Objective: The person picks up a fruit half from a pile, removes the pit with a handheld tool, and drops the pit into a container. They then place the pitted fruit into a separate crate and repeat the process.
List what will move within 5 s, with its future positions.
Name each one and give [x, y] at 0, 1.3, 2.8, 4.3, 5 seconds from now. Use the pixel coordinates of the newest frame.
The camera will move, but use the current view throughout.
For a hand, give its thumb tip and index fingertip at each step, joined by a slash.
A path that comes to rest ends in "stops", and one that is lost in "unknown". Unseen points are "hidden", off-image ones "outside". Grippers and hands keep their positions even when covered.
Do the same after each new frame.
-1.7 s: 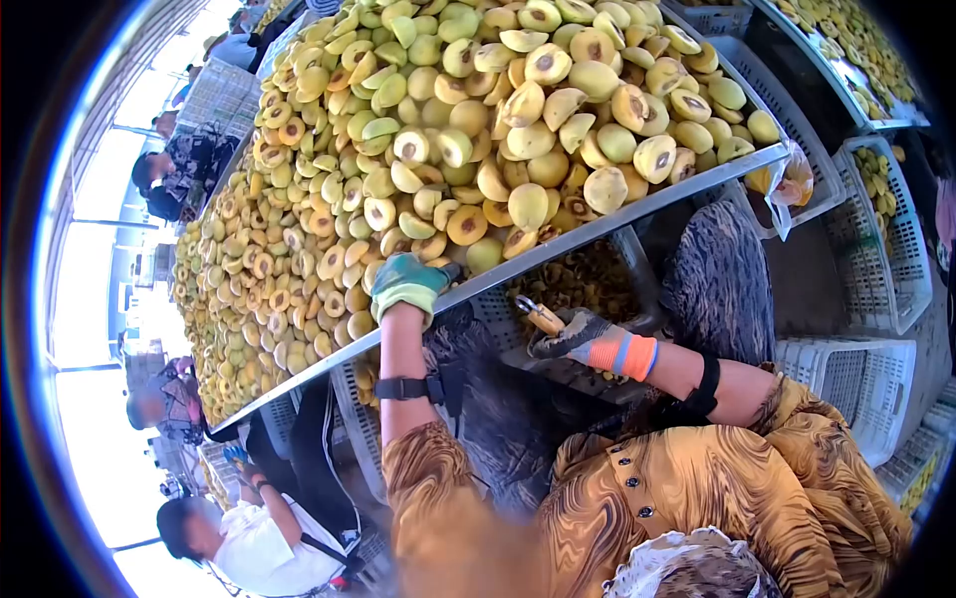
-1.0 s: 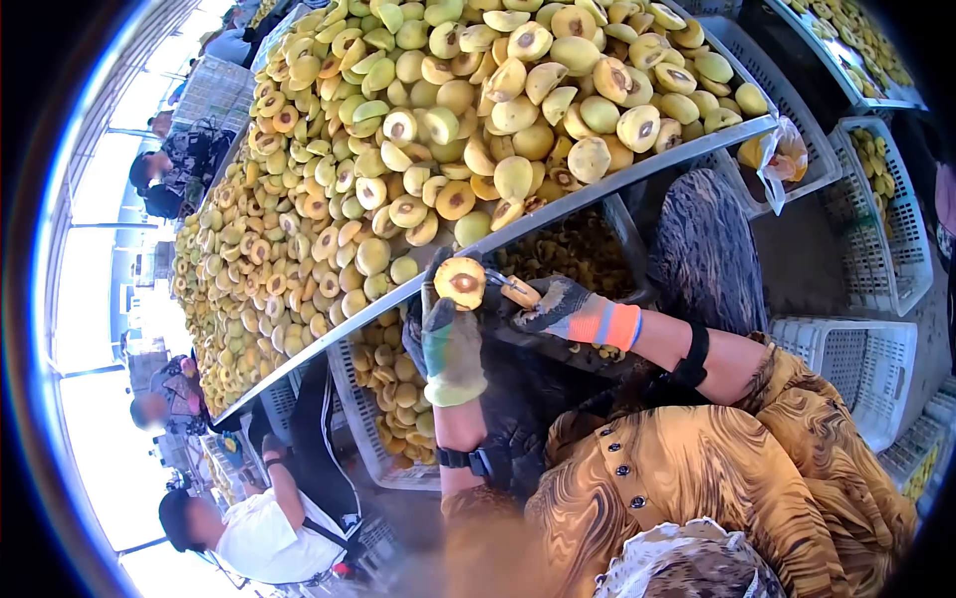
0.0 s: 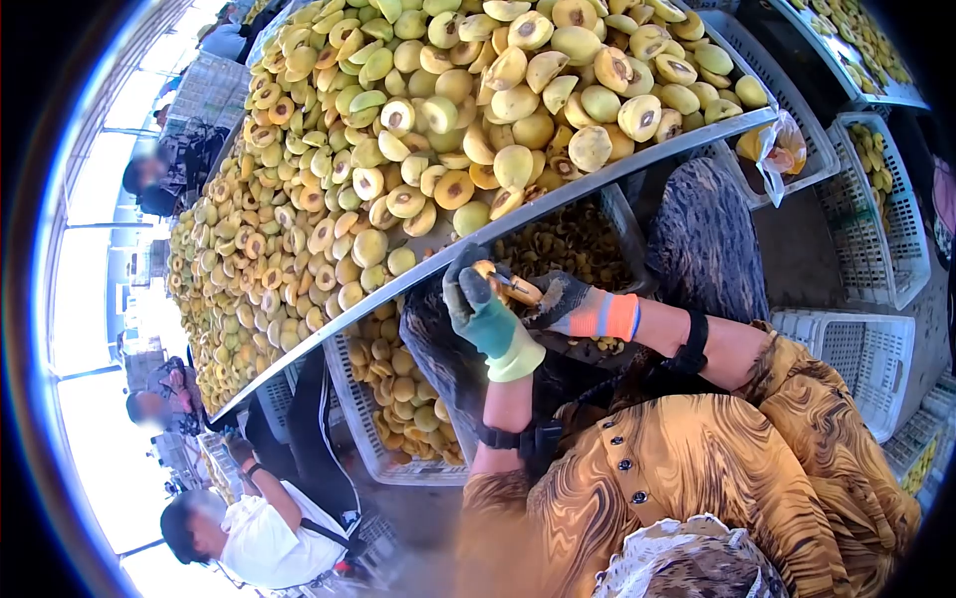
wooden-handled pitting tool: [518, 289] [549, 243] [528, 243] [527, 300] [516, 316]
yellow-orange peach half: [488, 278] [417, 350] hidden hidden hidden
left hand: [467, 270]/[470, 257] [399, 330]/[395, 319] [492, 271]/[488, 241] [482, 249]/[495, 268] [480, 281]/[493, 275]
right hand: [519, 321]/[514, 306] [535, 269]/[527, 285] [512, 276]/[518, 276] [526, 329]/[523, 321] [538, 347]/[547, 348]

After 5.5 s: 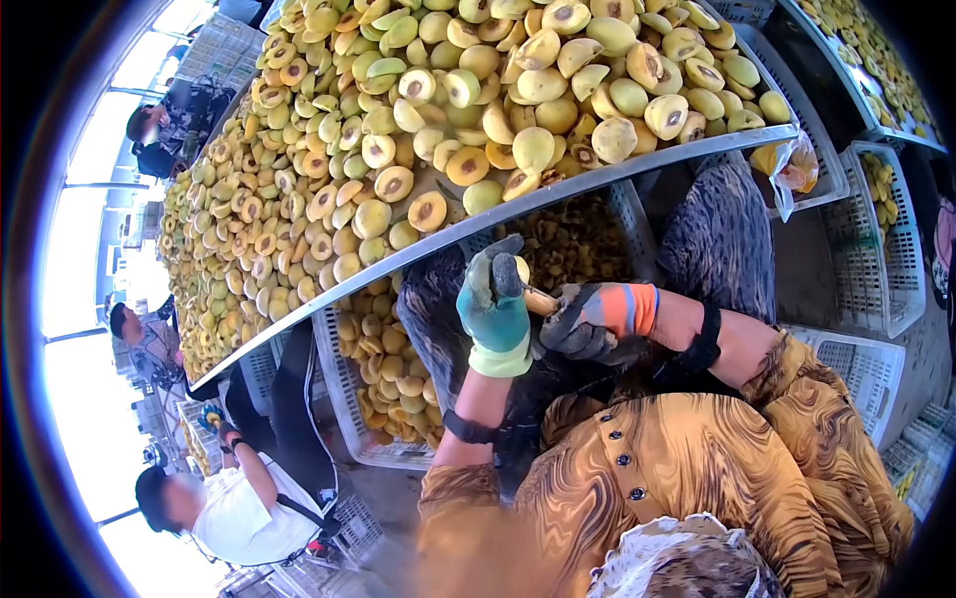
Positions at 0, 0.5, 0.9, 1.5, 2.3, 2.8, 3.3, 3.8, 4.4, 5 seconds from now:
wooden-handled pitting tool: [538, 302] [538, 339] [534, 291] [540, 283] [549, 307] [546, 273] [549, 269] [534, 263] [534, 268] [529, 305]
pale yellow peach half: [518, 272] [515, 302] [461, 301] [500, 270] [500, 263] [382, 360] hidden hidden hidden hidden
yellow-orange peach half: [427, 211] [427, 211] [427, 211] [427, 211] [427, 211] [427, 211] [432, 203] [487, 260] [507, 257] [520, 278]
left hand: [506, 256]/[513, 248] [499, 269]/[525, 268] [422, 278]/[439, 265] [467, 249]/[488, 238] [490, 247]/[497, 240] [388, 355]/[362, 339] [434, 210]/[400, 194] [472, 243]/[468, 225] [473, 242]/[488, 232] [486, 239]/[522, 250]
right hand: [555, 315]/[559, 332] [550, 353]/[553, 365] [539, 320]/[534, 331] [539, 316]/[542, 308] [567, 337]/[571, 340] [548, 296]/[539, 291] [553, 296]/[538, 282] [532, 293]/[521, 285] [529, 298]/[529, 288] [549, 341]/[544, 352]

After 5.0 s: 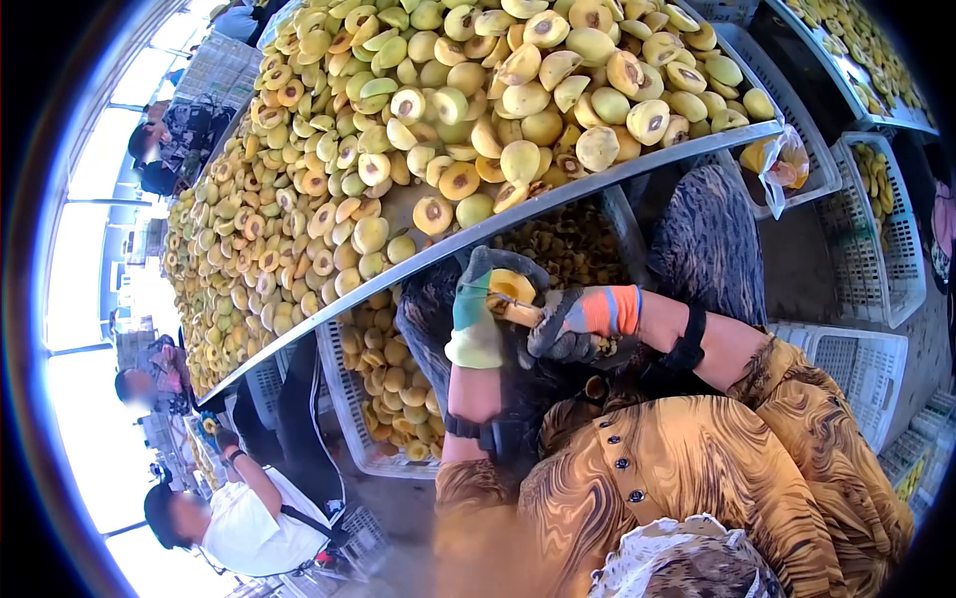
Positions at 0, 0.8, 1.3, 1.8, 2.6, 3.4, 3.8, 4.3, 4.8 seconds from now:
wooden-handled pitting tool: [518, 312] [525, 297] [538, 259] [537, 260] [522, 268] [530, 279] [533, 283] [533, 308] [525, 311]
yellow peach half: [433, 215] [433, 215] [433, 215] [432, 205] [484, 269] [503, 268] [512, 259] [511, 275] [510, 290]
left hand: [475, 251]/[510, 260] [476, 250]/[488, 244] [386, 329]/[384, 330] [438, 213]/[407, 220] [449, 258]/[452, 244] [476, 253]/[490, 250] [501, 241]/[501, 242] [511, 264]/[507, 255] [508, 267]/[526, 271]
right hand: [538, 346]/[534, 357] [530, 331]/[542, 336] [533, 300]/[524, 303] [527, 289]/[526, 282] [520, 298]/[509, 285] [524, 317]/[522, 299] [545, 315]/[536, 318] [543, 334]/[542, 350] [543, 329]/[537, 338]

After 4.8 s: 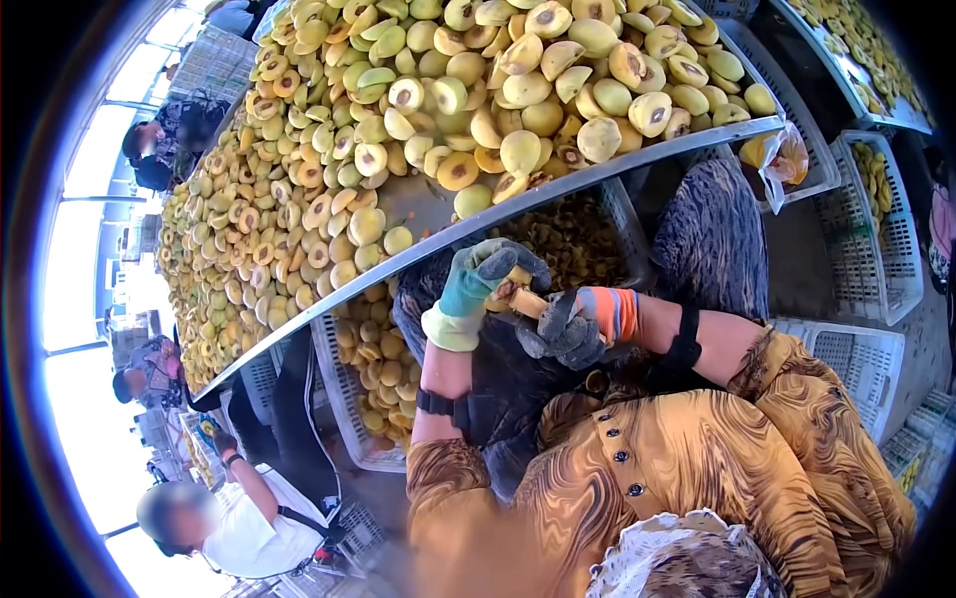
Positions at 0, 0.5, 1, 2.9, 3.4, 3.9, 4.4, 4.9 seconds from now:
wooden-handled pitting tool: [526, 303] [525, 308] [544, 262] [532, 269] [530, 284] [554, 245] [546, 242] [545, 237]
yellow peach half: [512, 281] [512, 288] [470, 282] hidden hidden hidden hidden hidden
yellow peach half: [366, 226] [366, 226] [366, 226] [498, 259] [504, 260] hidden hidden hidden
orange peach half: [457, 170] [457, 170] [457, 170] [457, 170] [457, 170] [457, 170] [457, 170] [464, 195]
left hand: [510, 258]/[527, 262] [510, 263]/[529, 267] [444, 258]/[457, 248] [470, 232]/[490, 233] [507, 246]/[506, 239] [505, 251]/[500, 239] [403, 269]/[370, 267] [443, 179]/[414, 181]
right hand: [544, 321]/[538, 331] [545, 331]/[531, 345] [554, 296]/[539, 305] [529, 298]/[518, 268] [541, 311]/[539, 311] [556, 280]/[550, 296] [533, 270]/[531, 262] [537, 269]/[537, 262]

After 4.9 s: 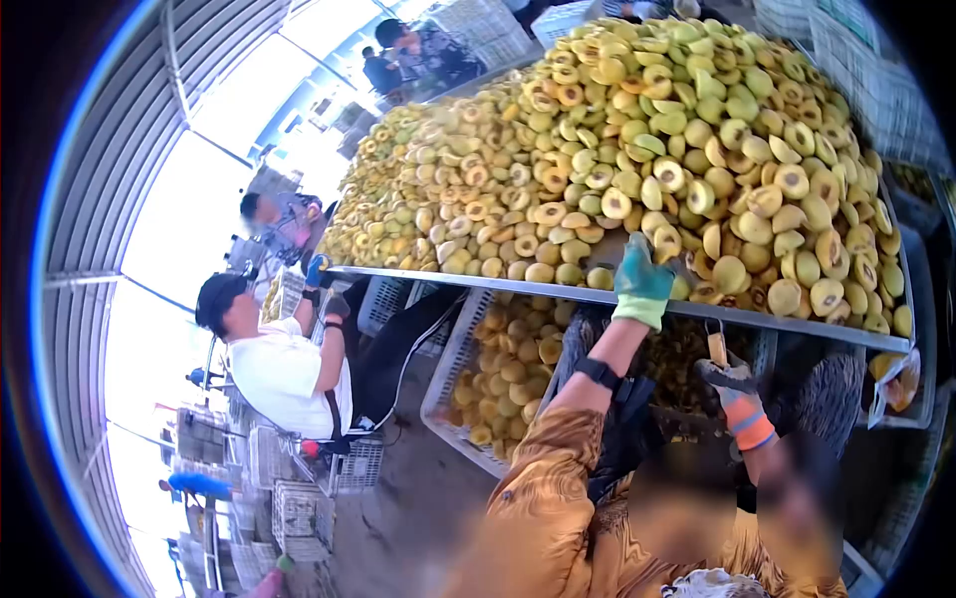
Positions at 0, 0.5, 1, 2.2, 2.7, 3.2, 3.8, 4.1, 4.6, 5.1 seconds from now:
wooden-handled pitting tool: [717, 347] [694, 357] [692, 358] [712, 353] [708, 350] [701, 353] [695, 366] [698, 354] [705, 350] [695, 361]
orange peach half: [677, 281] [661, 335] [675, 339] hidden hidden hidden hidden hidden hidden hidden
pale green peach half: [673, 289] [673, 289] [673, 289] hidden [647, 278] [671, 334] [682, 335] [686, 336] [678, 329] [689, 335]
left hand: [671, 260]/[650, 247] [655, 322]/[660, 312] [673, 323]/[676, 312] [683, 281]/[664, 277] [637, 267]/[653, 254] [661, 307]/[683, 308] [686, 318]/[686, 315] [694, 305]/[697, 313] [676, 310]/[673, 295] [686, 328]/[689, 312]
right hand: [700, 366]/[701, 361] [683, 380]/[681, 356] [681, 382]/[682, 356] [700, 375]/[700, 355] [696, 371]/[695, 348] [690, 374]/[695, 353] [683, 379]/[685, 364] [682, 377]/[683, 352] [692, 367]/[697, 348] [681, 382]/[677, 367]

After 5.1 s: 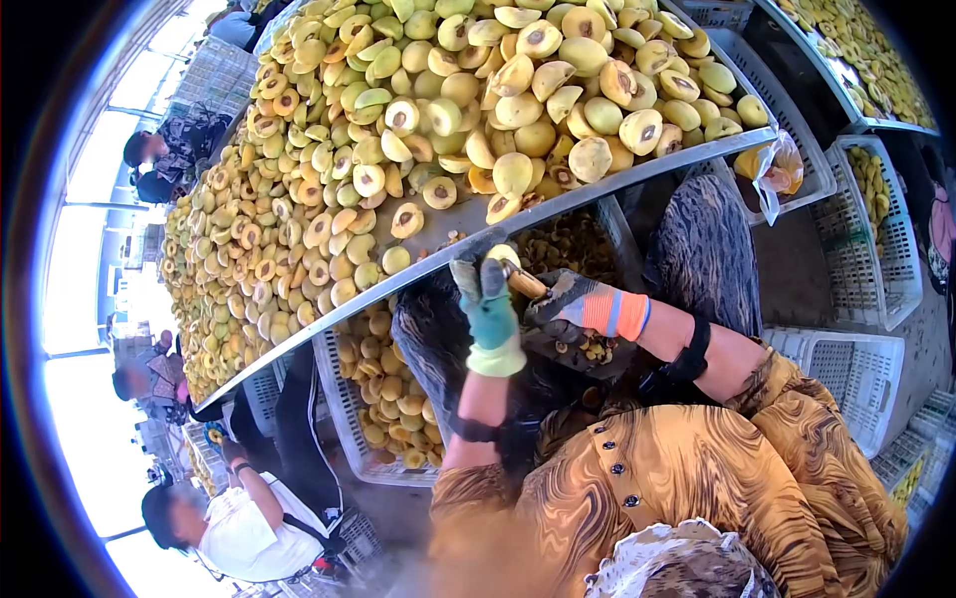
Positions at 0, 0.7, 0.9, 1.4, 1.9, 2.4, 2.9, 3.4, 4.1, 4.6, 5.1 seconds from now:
wooden-handled pitting tool: [526, 284] [531, 299] [526, 311] [545, 253] [556, 240] [592, 211] [530, 261] [523, 279] [521, 318] [535, 267] [542, 254]
pale green peach half: [503, 262] [515, 269] [510, 286] [458, 302] [430, 299] hidden hidden hidden hidden hidden hidden
large yellow peach half: [512, 173] [512, 173] [512, 173] [512, 173] [512, 173] [512, 173] [475, 248] [492, 269] [504, 299] [398, 345] hidden
left hand: [487, 263]/[482, 243] [497, 254]/[509, 253] [490, 264]/[509, 263] [426, 284]/[438, 263] [398, 291]/[403, 278] [531, 193]/[495, 150] [442, 239]/[454, 220] [482, 257]/[482, 246] [475, 270]/[498, 269] [366, 336]/[365, 323] [412, 269]/[392, 255]
right hand: [524, 316]/[513, 300] [545, 321]/[527, 339] [542, 334]/[525, 355] [541, 285]/[531, 289] [545, 270]/[533, 248] [565, 235]/[560, 221] [529, 293]/[512, 258] [519, 313]/[507, 281] [544, 335]/[540, 350] [529, 285]/[521, 275] [529, 283]/[522, 266]

